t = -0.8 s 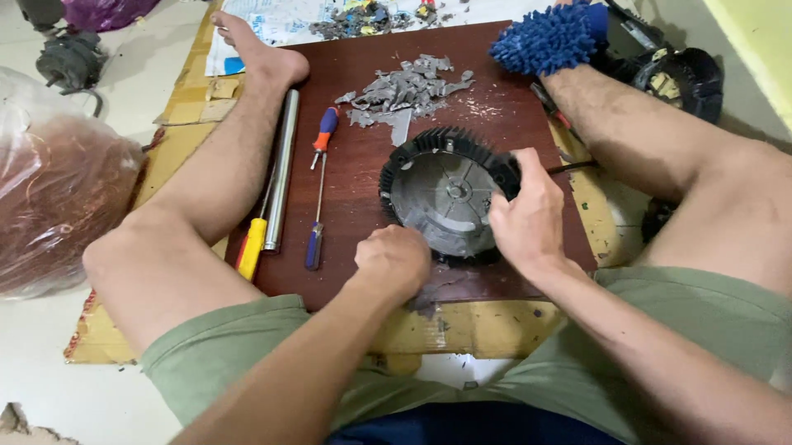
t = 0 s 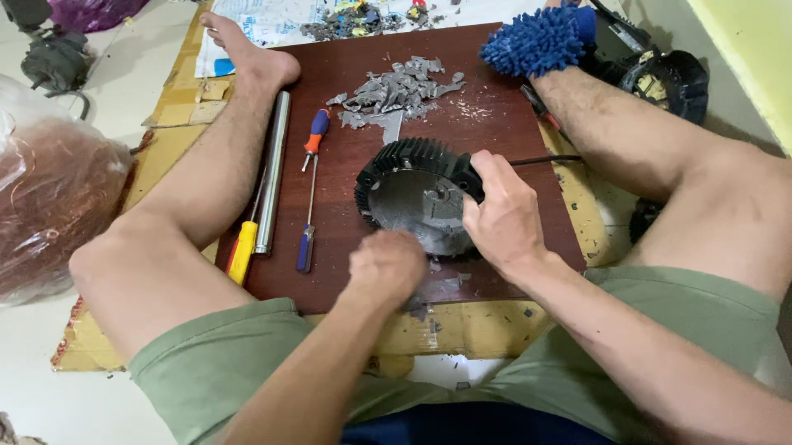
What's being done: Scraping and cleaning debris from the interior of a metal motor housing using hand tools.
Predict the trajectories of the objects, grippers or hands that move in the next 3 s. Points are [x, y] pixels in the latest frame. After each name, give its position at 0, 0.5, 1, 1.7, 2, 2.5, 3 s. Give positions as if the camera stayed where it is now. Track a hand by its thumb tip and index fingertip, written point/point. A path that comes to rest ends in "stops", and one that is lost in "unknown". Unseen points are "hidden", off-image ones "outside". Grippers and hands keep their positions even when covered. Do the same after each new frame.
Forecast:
round black finned metal motor housing: [423, 198] [429, 199] [444, 198] [457, 207] [455, 211] [442, 207] [439, 208]
left hand: [397, 250]/[405, 263] [426, 258]/[422, 271] [415, 259]/[412, 269] [404, 258]/[413, 269] [421, 267]/[406, 273] [416, 264]/[415, 278] [425, 280]/[407, 273]
right hand: [469, 196]/[470, 171] [478, 205]/[483, 179] [498, 205]/[505, 184] [475, 169]/[475, 151] [493, 183]/[490, 150] [478, 186]/[481, 145] [480, 191]/[484, 146]

